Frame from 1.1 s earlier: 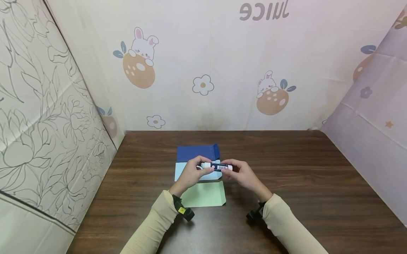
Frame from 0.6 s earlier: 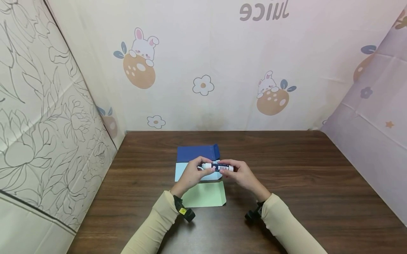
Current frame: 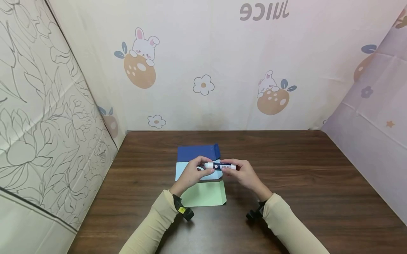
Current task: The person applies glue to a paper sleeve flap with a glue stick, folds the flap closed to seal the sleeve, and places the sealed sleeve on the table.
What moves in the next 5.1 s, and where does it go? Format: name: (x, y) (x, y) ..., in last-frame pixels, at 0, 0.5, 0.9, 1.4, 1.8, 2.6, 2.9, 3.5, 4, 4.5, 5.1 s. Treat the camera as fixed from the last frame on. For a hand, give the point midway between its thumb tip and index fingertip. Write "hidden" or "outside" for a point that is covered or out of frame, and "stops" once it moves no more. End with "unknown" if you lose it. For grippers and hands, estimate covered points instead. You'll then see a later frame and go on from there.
blue and white glue stick: (221, 167) (229, 166) (232, 167) (234, 170) (233, 171) (232, 173) (232, 174) (226, 181) (227, 189) (225, 182) (226, 192)
left hand: (219, 167) (214, 167) (210, 172) (210, 181) (210, 188) (210, 195) stops
right hand: (227, 167) (235, 167) (238, 168) (239, 170) (239, 172) (237, 175) (236, 176) (230, 184) (230, 192) (229, 185) (230, 196)

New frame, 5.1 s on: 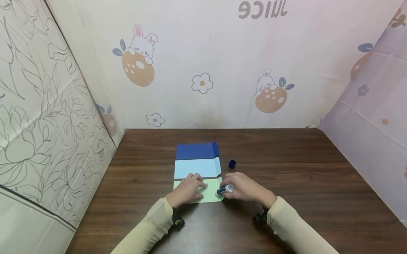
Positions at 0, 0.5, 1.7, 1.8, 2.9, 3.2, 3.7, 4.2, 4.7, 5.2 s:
blue and white glue stick: (225, 190) (224, 181) (221, 178) (220, 179) (220, 179) (224, 191) (224, 180) (223, 189) (228, 192) (229, 187)
right hand: (228, 193) (226, 186) (225, 182) (225, 182) (224, 183) (227, 194) (226, 183) (226, 193) (230, 196) (231, 190)

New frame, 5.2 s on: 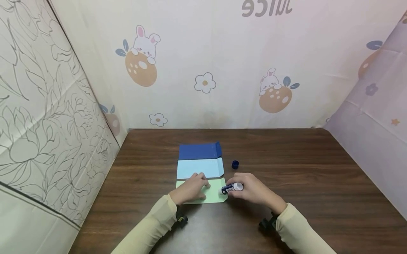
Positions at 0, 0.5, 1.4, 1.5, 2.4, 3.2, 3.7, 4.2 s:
blue and white glue stick: (231, 188) (233, 184) (242, 175) stops
left hand: (214, 194) (214, 192) (226, 187) (227, 187) (228, 188) (222, 193) (225, 195) (226, 199)
right hand: (233, 191) (235, 187) (246, 176) stops

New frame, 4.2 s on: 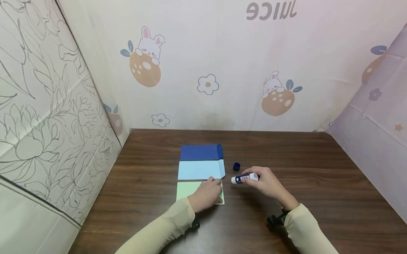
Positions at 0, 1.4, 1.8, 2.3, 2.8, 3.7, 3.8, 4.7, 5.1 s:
blue and white glue stick: (245, 178) (245, 176) (245, 177) (244, 176) (244, 177) (245, 177) (245, 177) (244, 173) (237, 163)
left hand: (227, 200) (226, 201) (222, 198) (224, 198) (227, 199) (217, 176) (215, 174) stops

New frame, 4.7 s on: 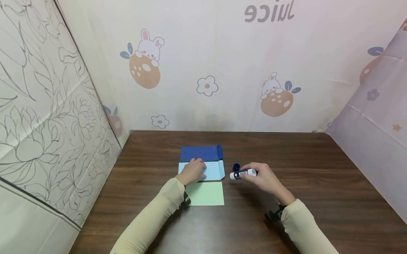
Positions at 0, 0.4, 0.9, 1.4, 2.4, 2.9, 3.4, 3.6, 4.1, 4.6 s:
blue and white glue stick: (243, 174) (237, 163) (227, 159) (220, 160) (217, 160) (221, 175) (219, 158) (218, 159) (222, 178) (219, 160)
right hand: (247, 175) (241, 164) (230, 160) (223, 161) (222, 161) (225, 176) (224, 160) (223, 162) (227, 180) (224, 162)

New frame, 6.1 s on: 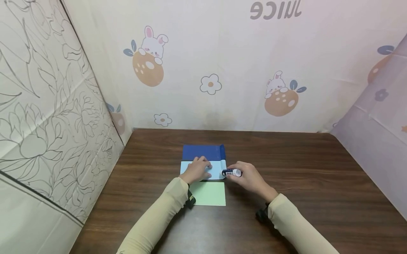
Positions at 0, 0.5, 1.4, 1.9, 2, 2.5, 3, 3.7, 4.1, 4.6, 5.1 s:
blue and white glue stick: (231, 173) (232, 171) (236, 165) (241, 165) stops
left hand: (218, 173) (218, 173) (219, 173) (224, 167) (225, 166) (227, 167) (226, 168) (225, 171) stops
right hand: (233, 174) (235, 173) (240, 167) (245, 165) stops

